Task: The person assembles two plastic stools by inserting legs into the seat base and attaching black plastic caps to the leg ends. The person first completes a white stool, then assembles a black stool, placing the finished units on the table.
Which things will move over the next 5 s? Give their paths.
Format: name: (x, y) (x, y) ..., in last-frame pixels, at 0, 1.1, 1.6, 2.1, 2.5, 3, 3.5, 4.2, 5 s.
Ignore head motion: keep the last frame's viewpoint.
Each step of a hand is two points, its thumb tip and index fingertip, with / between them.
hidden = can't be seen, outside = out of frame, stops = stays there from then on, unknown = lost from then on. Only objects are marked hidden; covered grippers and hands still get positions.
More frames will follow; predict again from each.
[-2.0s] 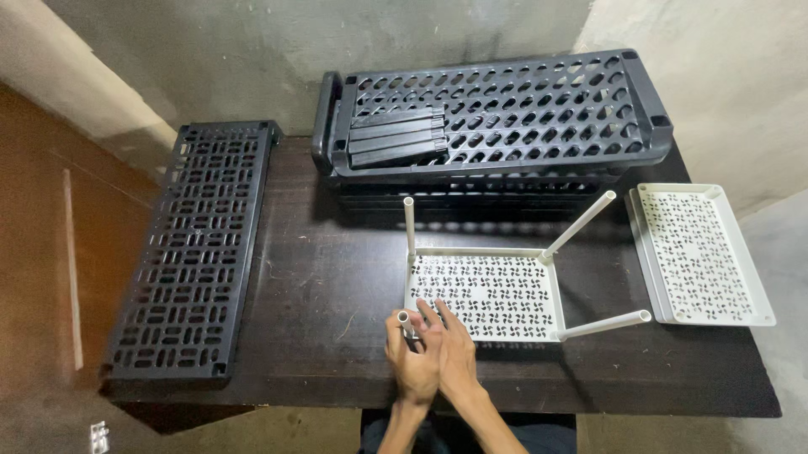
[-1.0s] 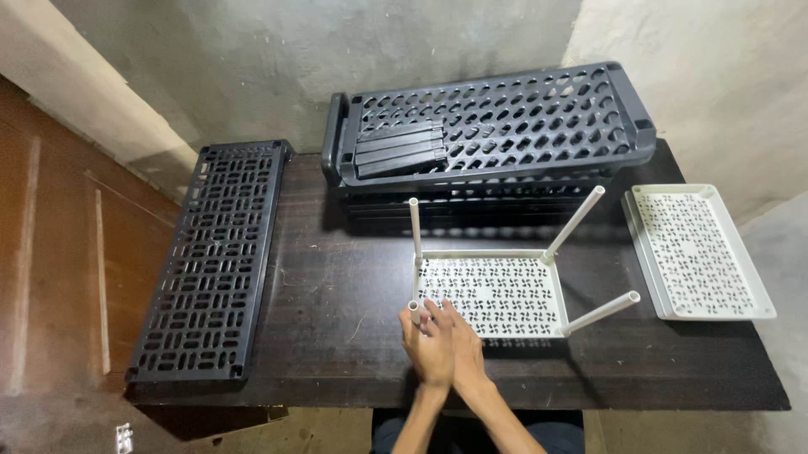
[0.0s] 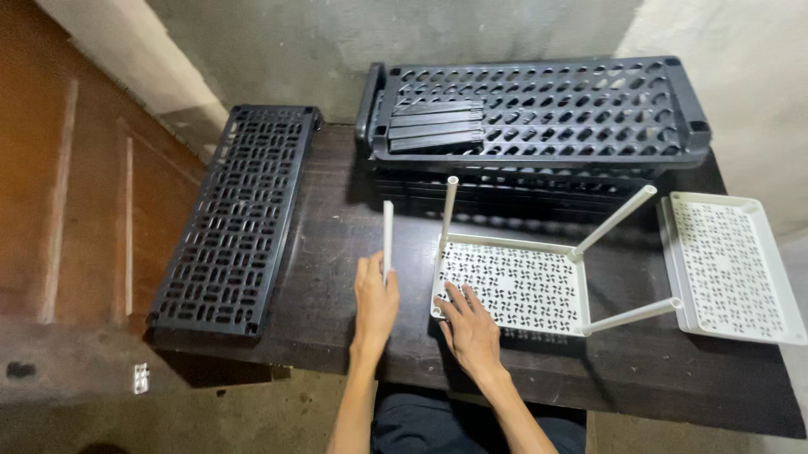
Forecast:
white plastic tube: (388, 246) (448, 288) (494, 302) (503, 296) stops
white plastic tube: (447, 211) (447, 211) (447, 211) (447, 211) (447, 211) (446, 206) (450, 206) (446, 195) (466, 188)
left hand: (394, 269)/(390, 254) (427, 294)/(427, 281) (456, 307)/(463, 302) (444, 271)/(432, 250) (454, 260)/(421, 231) (451, 261)/(440, 249) (445, 266)/(442, 254) (454, 259)/(444, 261) (454, 266)/(424, 235)
right hand: (444, 323)/(439, 300) (498, 315)/(488, 297) (529, 317)/(522, 304) (519, 313)/(519, 307) (477, 265)/(481, 246) (428, 206)/(432, 228) (439, 203)/(440, 231) (430, 203)/(437, 226) (438, 202)/(444, 228)

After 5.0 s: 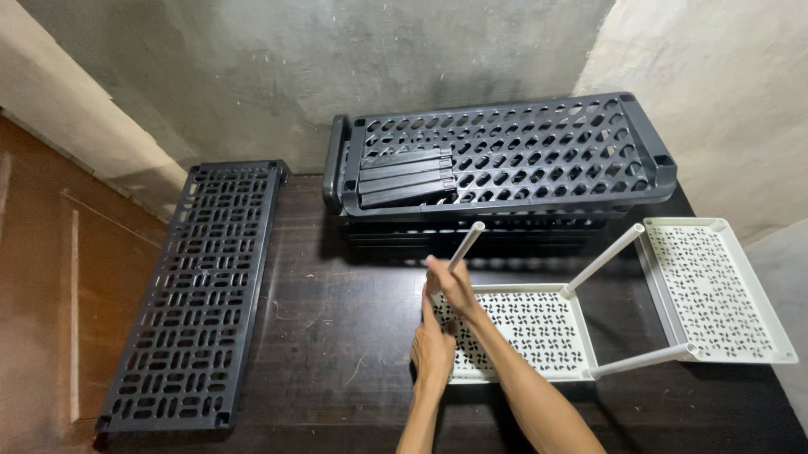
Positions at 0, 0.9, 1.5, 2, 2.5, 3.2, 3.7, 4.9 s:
white plastic tube: (458, 255) (509, 361) (547, 411) stops
white plastic tube: (641, 361) (641, 361) (641, 361) (637, 359) (635, 360) (634, 352) (629, 354) (682, 319)
left hand: (451, 324)/(416, 293) (449, 309)/(427, 287) (453, 316)/(424, 287) (517, 339)/(505, 325) (573, 393)/(580, 349) (555, 385)/(582, 351) (549, 366)/(581, 350) (549, 358)/(581, 345)
right hand: (428, 261)/(437, 287) (514, 358)/(520, 346) (626, 368)/(656, 375) (610, 347)/(604, 373) (612, 343)/(600, 371) (600, 344)/(609, 376) (603, 348)/(596, 360) (621, 319)/(642, 352)

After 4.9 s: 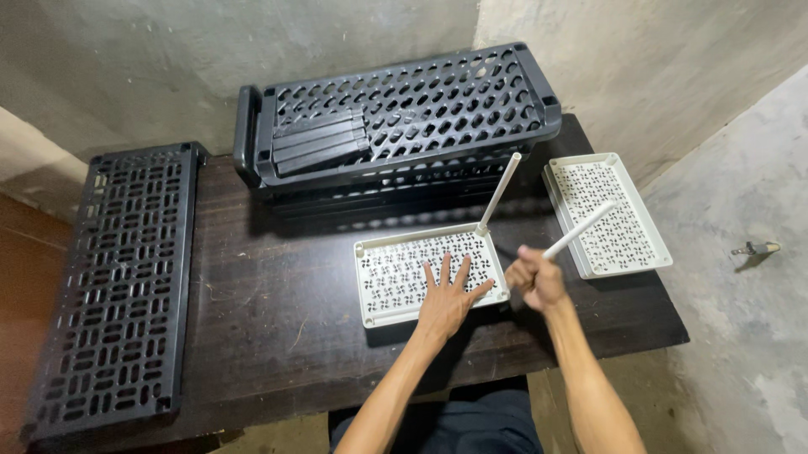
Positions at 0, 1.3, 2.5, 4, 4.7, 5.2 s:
white plastic tube: (566, 240) (441, 305) (429, 307) stops
white plastic tube: (500, 193) (500, 193) (500, 195) (490, 210) (413, 288) (419, 303)
left hand: (468, 296)/(493, 279) (444, 296)/(430, 275) (463, 252)/(450, 222) (452, 245)/(452, 220) (379, 293)/(385, 280) (418, 330)/(403, 302)
right hand: (519, 249)/(539, 274) (455, 286)/(450, 276) (488, 196)/(480, 220) (489, 237)/(481, 236) (441, 292)/(438, 284) (436, 310)/(438, 295)

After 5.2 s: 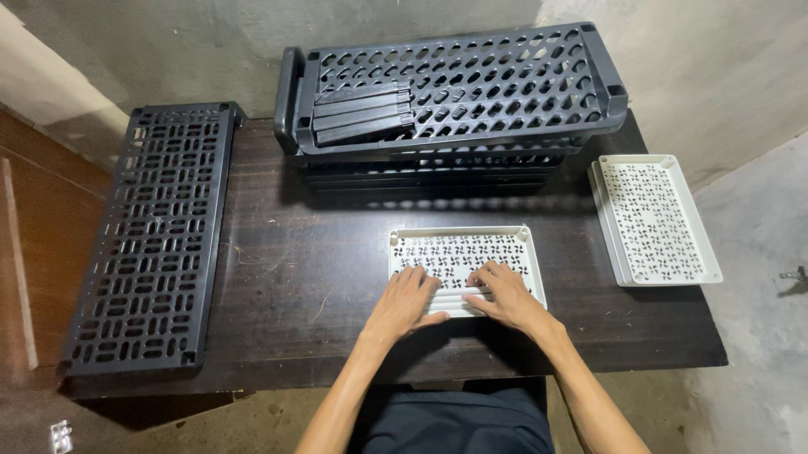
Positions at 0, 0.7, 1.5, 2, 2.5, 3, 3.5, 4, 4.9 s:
white perforated tray: (463, 270) (463, 270) (463, 270) (463, 270) (463, 270) (463, 270) (463, 270) (464, 268) (462, 246)
bunch of white plastic tubes: hidden hidden (453, 302) (465, 289) (576, 233) (658, 216) (645, 213) (639, 229) (639, 229)
left hand: (446, 318)/(434, 287) (445, 324)/(429, 293) (441, 321)/(428, 294) (431, 283)/(434, 271) (462, 271)/(468, 222) (459, 308)/(450, 274) (457, 304)/(452, 283) (449, 296)/(445, 278) (355, 264)/(367, 241)
right hand: (468, 300)/(471, 285) (467, 323)/(467, 290) (466, 320)/(467, 289) (489, 303)/(481, 281) (588, 285)/(602, 271) (654, 252)/(669, 249) (637, 251)/(660, 242) (629, 249)/(634, 240) (594, 264)/(561, 252)

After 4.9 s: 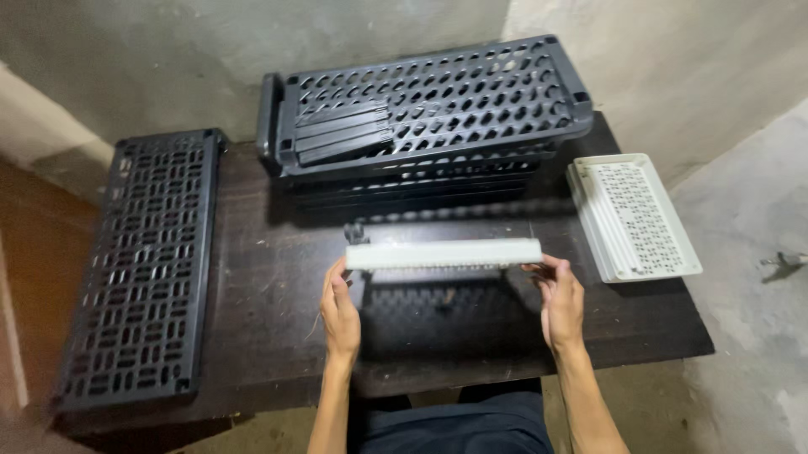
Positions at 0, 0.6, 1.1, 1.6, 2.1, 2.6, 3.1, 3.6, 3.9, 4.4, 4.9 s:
white perforated tray: (442, 255) (443, 278) (442, 305) (446, 314) (400, 387) (397, 400) (429, 416) (426, 410) (425, 410) (413, 401) (386, 416)
black caster wheel: hidden (356, 237) (350, 272) (367, 281) (370, 302) (393, 306) (454, 347) (448, 340) (448, 337) (451, 321) (419, 311)
black caster wheel: (355, 233) (361, 318) (369, 371) (379, 378) hidden hidden hidden hidden hidden outside (352, 445)
left hand: (335, 280)/(347, 257) (328, 304)/(356, 307) (350, 292)/(346, 272) (363, 290)/(368, 274) (317, 330)/(360, 304) (347, 304)/(370, 311) (409, 330)/(432, 339) (404, 328)/(428, 332) (424, 323)/(389, 315) (361, 313)/(405, 317) (310, 328)/(347, 325)
right hand: (565, 260)/(535, 252) (530, 287)/(523, 278) (515, 305)/(511, 272) (511, 302)/(510, 284) (449, 345)/(437, 336) (504, 323)/(495, 318) (442, 334)/(447, 326) (429, 322)/(432, 329) (433, 318)/(431, 327) (451, 300)/(450, 304) (437, 311)/(444, 291)

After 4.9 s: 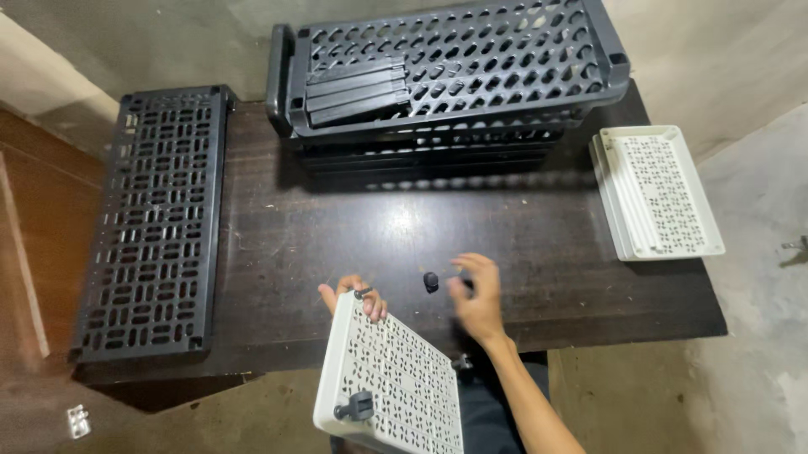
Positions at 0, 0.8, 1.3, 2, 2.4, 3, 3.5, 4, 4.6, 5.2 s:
white perforated tray: (391, 381) (392, 382) (393, 377) (427, 354) (415, 366) (446, 392) (431, 382) (392, 384) (372, 346) (375, 330)
black caster wheel: (431, 281) (494, 250) (488, 252) (480, 256) stops
black caster wheel: (359, 406) (363, 405) (370, 393) (468, 339) (467, 351) (475, 340) (499, 325) (513, 264) (503, 265) (503, 265)
left hand: (319, 292)/(357, 291) (320, 292)/(356, 292) (325, 289)/(360, 287) (362, 275)/(393, 264) (407, 374)/(440, 335) (418, 321)/(446, 328) (367, 328)/(411, 326) (309, 321)/(351, 317) (276, 259)/(303, 235) (325, 227)/(326, 215)
right hand: (450, 282)/(457, 263) (487, 257)/(492, 237) (487, 260)/(491, 235) (446, 338)/(453, 328) (468, 346)/(463, 334) (451, 317)/(459, 326) (485, 313)/(488, 320) (503, 265)/(511, 251) (483, 333)/(471, 321) (469, 402)/(466, 392)

